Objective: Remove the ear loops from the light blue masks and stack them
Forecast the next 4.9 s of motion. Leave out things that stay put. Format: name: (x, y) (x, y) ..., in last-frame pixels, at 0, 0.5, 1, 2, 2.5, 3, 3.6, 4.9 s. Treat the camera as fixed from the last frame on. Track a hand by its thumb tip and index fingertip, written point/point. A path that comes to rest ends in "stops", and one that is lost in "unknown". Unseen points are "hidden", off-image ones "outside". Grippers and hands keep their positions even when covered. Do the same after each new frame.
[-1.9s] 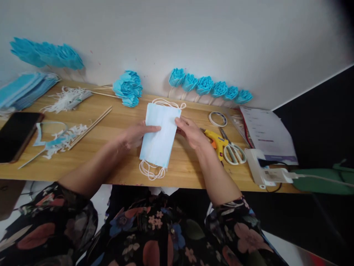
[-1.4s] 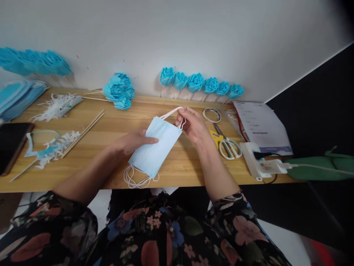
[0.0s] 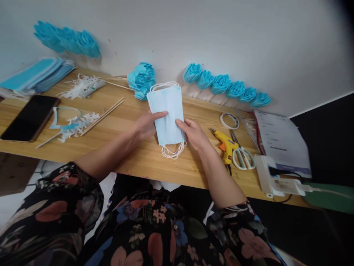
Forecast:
stack of light blue face masks: (167, 115) (172, 117) (172, 107) (173, 109) (169, 111) (169, 108) (170, 108) (173, 139)
left hand: (170, 112)/(172, 108) (170, 110)/(171, 109) (170, 114)/(163, 117) (176, 118)/(172, 115) (174, 117)/(169, 112) (176, 116)/(170, 112) (174, 115)/(169, 114) (178, 143)/(174, 142)
right hand: (174, 120)/(170, 122) (180, 118)/(183, 126) (176, 122)/(173, 119) (178, 119)/(180, 117) (175, 123)/(176, 120) (178, 121)/(186, 127) (174, 125)/(181, 130) (205, 107)/(202, 108)

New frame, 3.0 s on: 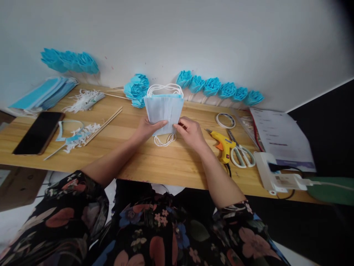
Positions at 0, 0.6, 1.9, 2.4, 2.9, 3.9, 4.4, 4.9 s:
stack of light blue face masks: (164, 114) (165, 114) (170, 142) (164, 122) (166, 109) (169, 113) stops
left hand: (170, 121)/(166, 117) (169, 120)/(165, 119) (175, 146)/(172, 145) (169, 123)/(169, 122) (169, 122)/(166, 117) (169, 125)/(166, 121) stops
right hand: (174, 125)/(181, 130) (171, 129)/(177, 133) (197, 110)/(195, 111) (185, 111)/(174, 117) (173, 124)/(176, 131) (171, 128)/(171, 128) (172, 127)/(174, 128) (173, 124)/(175, 130)

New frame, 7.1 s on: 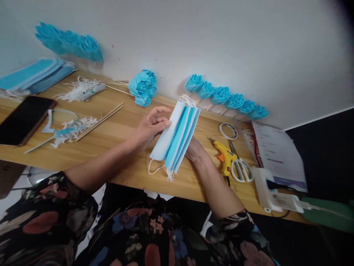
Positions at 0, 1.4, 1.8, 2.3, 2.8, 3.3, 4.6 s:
stack of light blue face masks: (177, 137) (172, 130) (172, 129) (177, 136) (173, 129) (172, 133) (182, 117)
left hand: (174, 122)/(169, 116) (167, 116)/(171, 122) (173, 122)/(169, 127) (175, 126)/(168, 130) (170, 120)/(172, 119) (176, 128)/(167, 130) unknown
right hand: (171, 131)/(168, 132) (177, 131)/(172, 133) (176, 130)/(172, 131) (172, 131)/(169, 131) (177, 131)/(171, 131) (175, 133)/(170, 133) (185, 127)/(187, 137)

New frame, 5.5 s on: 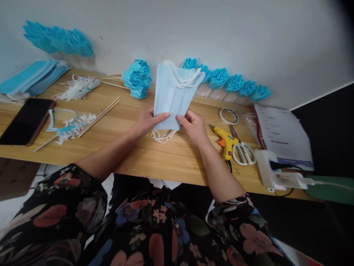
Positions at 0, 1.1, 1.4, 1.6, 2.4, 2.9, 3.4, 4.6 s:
stack of light blue face masks: (173, 98) (199, 89) (170, 109) (166, 112) (172, 113) (178, 120) (172, 136) (167, 114)
left hand: (171, 114)/(169, 114) (158, 96)/(171, 105) (155, 92)/(176, 106) (166, 109)/(166, 107) (169, 117)/(166, 120) unknown
right hand: (176, 115)/(177, 120) (193, 115)/(192, 112) (176, 119)/(177, 121) (172, 121)/(171, 122) (178, 115)/(179, 114) (204, 95)/(205, 98) (215, 87)/(215, 83) (174, 111)/(178, 119)

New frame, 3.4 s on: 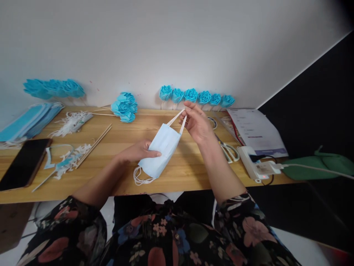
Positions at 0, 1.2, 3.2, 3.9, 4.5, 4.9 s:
stack of light blue face masks: (160, 151) (155, 132) (152, 131) (153, 129) (153, 129) (150, 128)
left hand: (162, 156)/(161, 155) (156, 133)/(154, 132) unknown
right hand: (184, 107)/(185, 104) (160, 128)/(165, 134) (161, 133)/(163, 123) (162, 133)/(161, 129) (159, 138)/(162, 145) (162, 132)/(171, 142)

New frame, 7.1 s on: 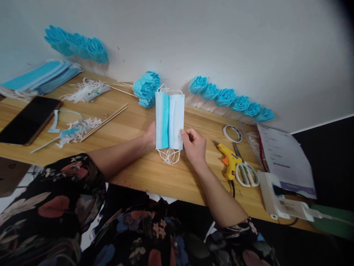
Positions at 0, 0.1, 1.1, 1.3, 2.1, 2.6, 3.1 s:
stack of light blue face masks: (169, 121) (169, 121) (171, 121) (171, 121) (172, 119) (178, 117) (176, 119)
right hand: (181, 130)/(184, 141) (180, 131)/(183, 140) (181, 133)/(180, 123) (181, 131)/(179, 130) (185, 129)/(187, 126) (162, 140)/(167, 125) (175, 136)/(172, 125)

